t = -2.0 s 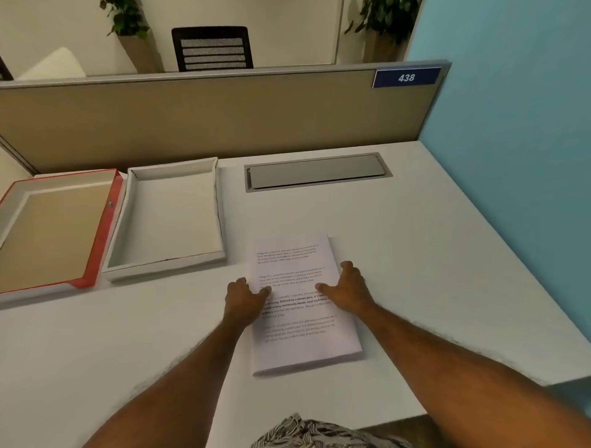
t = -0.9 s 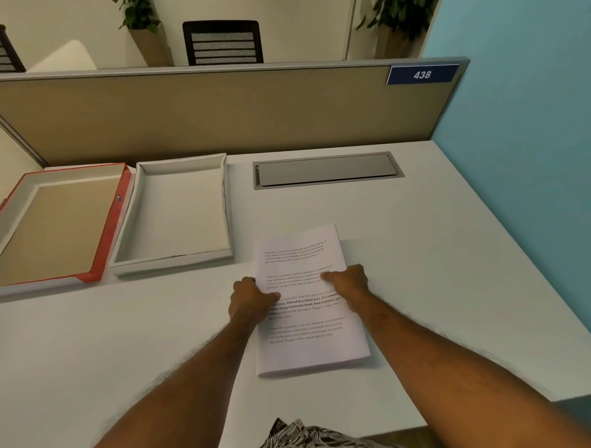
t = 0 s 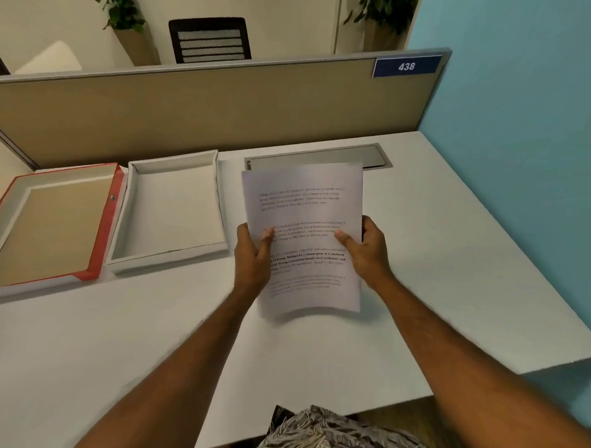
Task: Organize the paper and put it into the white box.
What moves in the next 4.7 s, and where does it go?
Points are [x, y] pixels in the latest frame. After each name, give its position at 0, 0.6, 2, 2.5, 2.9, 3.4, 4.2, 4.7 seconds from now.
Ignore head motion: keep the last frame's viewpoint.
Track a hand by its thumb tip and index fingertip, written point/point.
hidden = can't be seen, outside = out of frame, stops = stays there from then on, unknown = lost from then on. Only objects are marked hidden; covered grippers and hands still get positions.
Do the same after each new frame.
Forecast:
stack of printed paper: [307, 242] [302, 241] [298, 235] [279, 206] [260, 232] [190, 204] [162, 195] [164, 199]
left hand: [271, 228]/[261, 226] [253, 217]/[249, 210] [256, 263]/[256, 252] [236, 223]/[236, 224] [217, 242]/[219, 248] [149, 209]/[153, 218] [132, 199]/[134, 209] [141, 220]/[142, 220]
right hand: [336, 231]/[343, 222] [335, 206]/[340, 198] [329, 252]/[335, 236] [314, 221]/[319, 217] [293, 237]/[297, 237] [225, 203]/[233, 206] [191, 193]/[202, 195] [196, 205]/[203, 204]

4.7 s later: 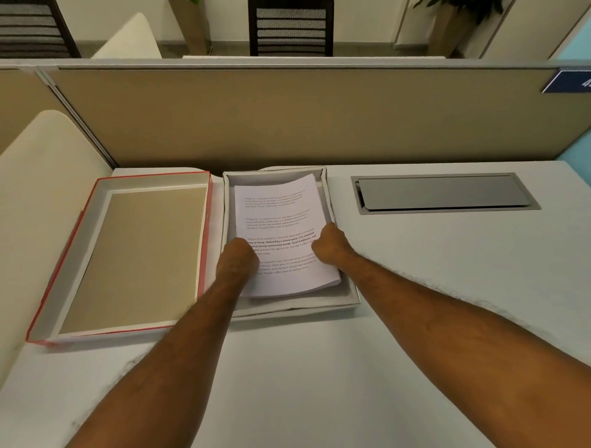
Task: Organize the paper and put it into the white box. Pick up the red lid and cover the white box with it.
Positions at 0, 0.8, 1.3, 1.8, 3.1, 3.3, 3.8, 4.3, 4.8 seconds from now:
stack of printed paper: [283, 236] [269, 267] stops
red box lid: [133, 251] [133, 251] [133, 251] [133, 251] [132, 219] [151, 209] [210, 202] [251, 201] [272, 202]
left hand: [247, 255]/[249, 256] [269, 268]/[243, 238] [181, 287]/[142, 261] [116, 313]/[51, 314] [114, 275]/[25, 259] [140, 266]/[73, 244] [124, 286]/[149, 285] [175, 251]/[176, 247] [203, 235]/[203, 232]
right hand: [313, 243]/[317, 239] [291, 270]/[310, 238] [213, 294]/[240, 245] [171, 321]/[208, 277] outside/[79, 221] outside/[80, 161] [187, 187]/[227, 163] [314, 203]/[311, 204] [343, 215]/[352, 205]

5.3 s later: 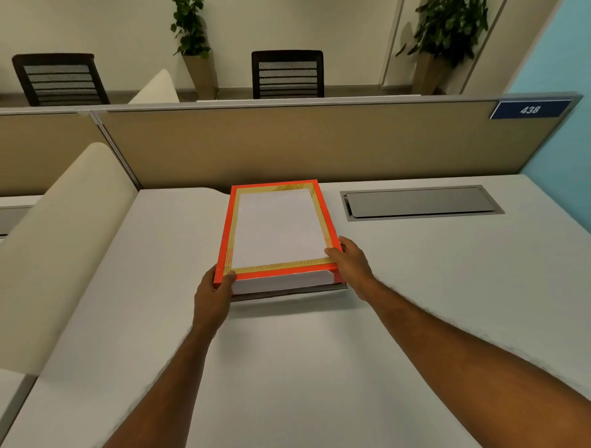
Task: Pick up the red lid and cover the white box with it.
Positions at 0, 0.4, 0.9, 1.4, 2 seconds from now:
left hand: [231, 270]/[225, 265] [239, 285]/[228, 276] [270, 256]/[246, 238] [278, 264]/[254, 239] [278, 263]/[254, 240]
right hand: [327, 247]/[330, 241] [329, 259]/[338, 249] [302, 222]/[311, 204] [301, 215]/[312, 200] [304, 218]/[314, 201]

